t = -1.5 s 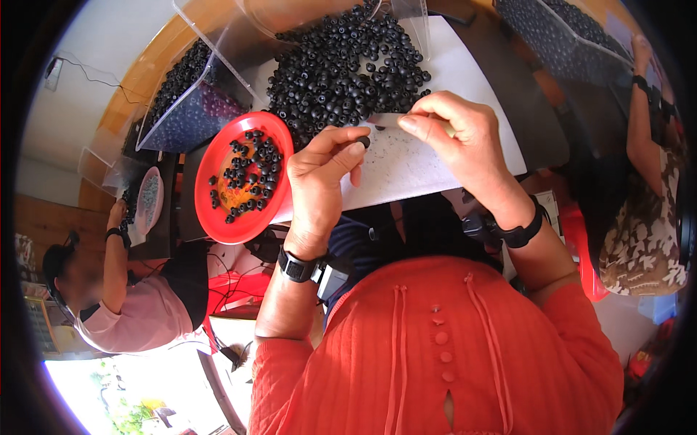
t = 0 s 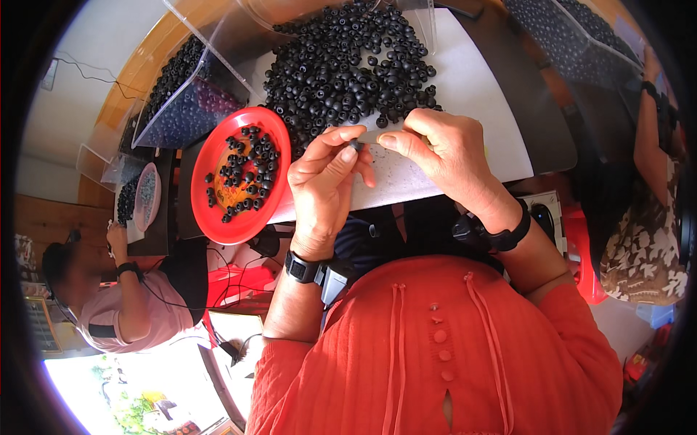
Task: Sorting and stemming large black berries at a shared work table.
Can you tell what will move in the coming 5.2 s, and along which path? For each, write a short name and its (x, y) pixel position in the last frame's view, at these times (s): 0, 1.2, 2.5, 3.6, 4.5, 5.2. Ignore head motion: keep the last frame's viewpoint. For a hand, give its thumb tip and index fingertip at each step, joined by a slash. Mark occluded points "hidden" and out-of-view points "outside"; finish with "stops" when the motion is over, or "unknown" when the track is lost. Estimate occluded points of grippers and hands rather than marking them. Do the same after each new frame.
small metal blade: (370, 137) (374, 135) (369, 144) (429, 92) (412, 107) (390, 124)
left hand: (347, 148)/(357, 128) (348, 149)/(359, 128) (349, 151)/(359, 133) (388, 133)/(393, 96) (367, 170)/(362, 165) (327, 153)/(336, 140)
right hand: (381, 140)/(421, 147) (384, 141)/(423, 147) (385, 142)/(418, 147) (445, 102)/(444, 107) (427, 112)/(430, 115) (410, 126)/(420, 130)

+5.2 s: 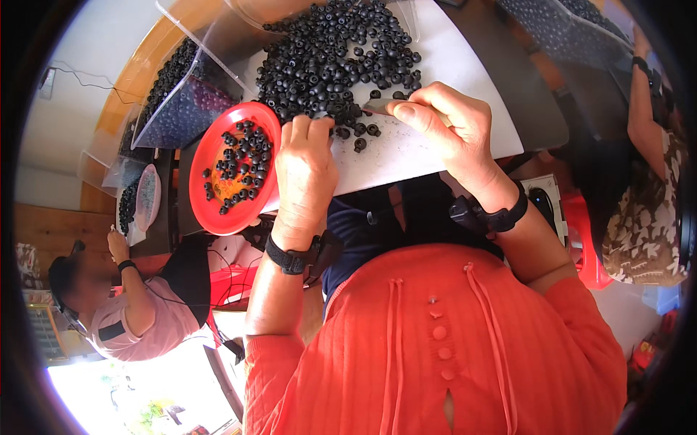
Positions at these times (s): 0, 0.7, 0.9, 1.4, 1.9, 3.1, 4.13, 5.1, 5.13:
small metal blade: (378, 107) (369, 119) (364, 131) (364, 129) (366, 129) (369, 124) (362, 131) (354, 139) (354, 139)
left hand: (321, 141)/(328, 127) (343, 158)/(344, 144) (340, 156)/(341, 142) (335, 138)/(345, 123) (335, 138)/(349, 121) (333, 139)/(342, 119) (339, 142)/(352, 122) (334, 148)/(348, 129) (334, 148)/(348, 130)
right hand: (397, 107)/(408, 112) (387, 120)/(409, 119) (383, 129)/(405, 127) (382, 126)/(404, 124) (382, 129)/(409, 126) (384, 125)/(411, 130) (378, 128)/(410, 132) (373, 137)/(399, 137) (373, 138)/(399, 138)

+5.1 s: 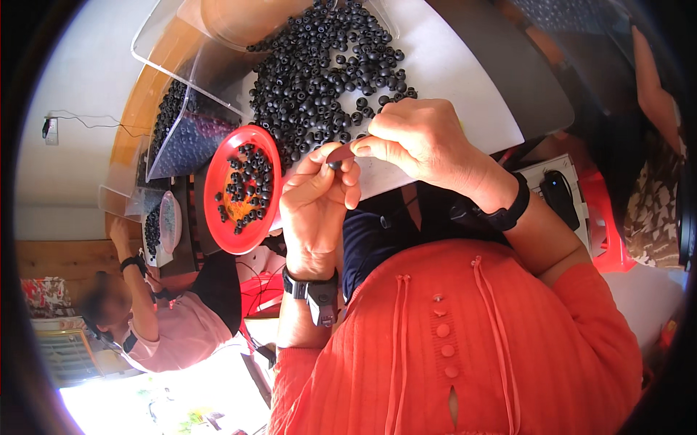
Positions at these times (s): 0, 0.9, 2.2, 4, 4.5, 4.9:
small metal blade: (341, 153) (365, 112) (349, 142) (354, 137) stops
black berry: hidden (362, 140) (340, 153) (337, 156) (293, 165) hidden
left hand: (325, 165)/(337, 143) (351, 148)/(342, 149) (334, 155)/(339, 137) (334, 159)/(338, 134) (289, 169)/(289, 146) (300, 171)/(297, 160)
right hand: (359, 150)/(387, 145) (384, 114)/(395, 116) (368, 135)/(396, 132) (368, 134)/(403, 136) (368, 130)/(400, 129) (369, 132)/(397, 128)

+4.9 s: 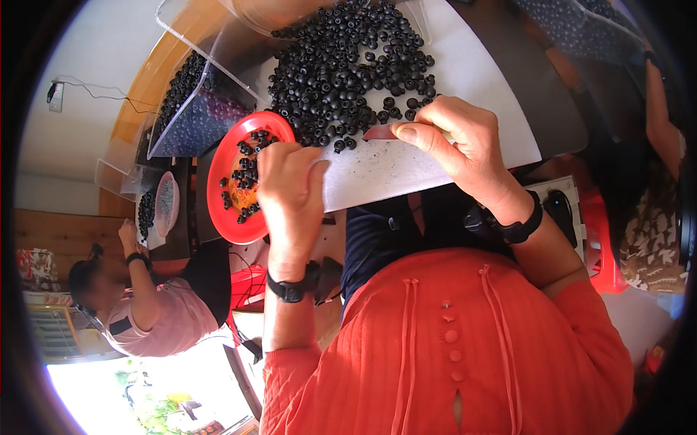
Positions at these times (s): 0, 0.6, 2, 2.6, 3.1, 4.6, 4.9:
black berry: hidden (345, 162) (362, 143) (360, 147) stops
left hand: (317, 164)/(316, 152) (337, 167)/(341, 158) (353, 148)/(363, 128) (353, 149)/(363, 126) (351, 150)/(361, 127) (357, 153)/(363, 129) (355, 154)/(363, 132)

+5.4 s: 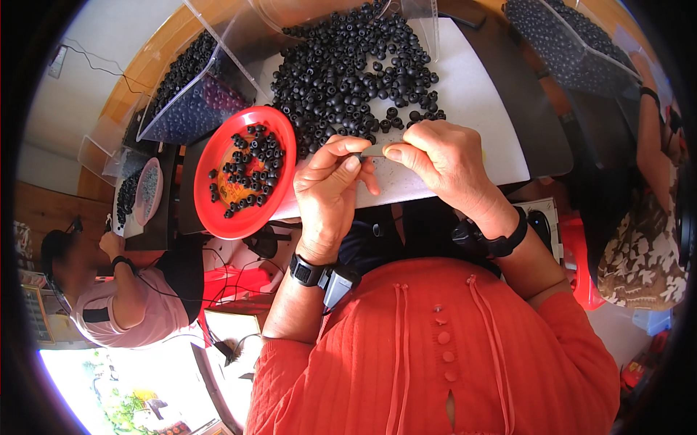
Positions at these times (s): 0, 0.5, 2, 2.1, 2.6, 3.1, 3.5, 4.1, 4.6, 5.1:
small metal blade: (374, 150) (377, 145) (386, 142) (385, 142) (383, 142) (378, 146) stops
black berry: hidden hidden (360, 157) (356, 163) (366, 173) (362, 159) (365, 157) (364, 155) (364, 157) (358, 151)
left hand: (355, 159)/(363, 142) (353, 156)/(362, 135) (350, 163)/(356, 155) (342, 171)/(350, 161) (349, 180)/(361, 167) (359, 166)/(363, 150) (358, 160)/(365, 142) (362, 157)/(370, 133) (360, 158)/(369, 135) (354, 155)/(365, 136)
right hand: (388, 150)/(419, 152) (392, 145)/(419, 148) (402, 142)/(425, 144) (400, 143)/(423, 145) (398, 143)/(421, 145) (395, 146)/(422, 149) (393, 146)/(423, 153) (391, 144)/(425, 152) (395, 143)/(418, 147) (389, 149)/(427, 156)

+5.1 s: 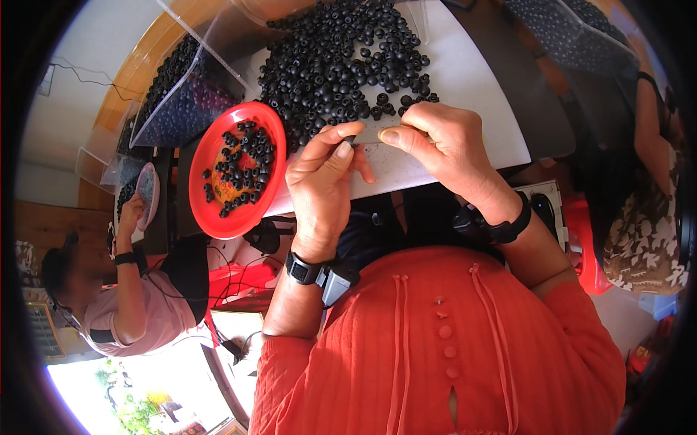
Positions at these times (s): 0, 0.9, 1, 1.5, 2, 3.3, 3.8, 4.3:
left hand: (345, 145)/(355, 124) (250, 156)/(248, 134) (288, 156)/(290, 137) (338, 150)/(342, 134) (346, 153)/(350, 136) (348, 147)/(357, 124) stops
right hand: (381, 137)/(421, 142) (389, 130)/(419, 134) (391, 129)/(418, 132) (391, 129)/(418, 131) (388, 129)/(413, 132) (390, 130)/(413, 131) (388, 134)/(410, 133) (384, 136)/(423, 141)

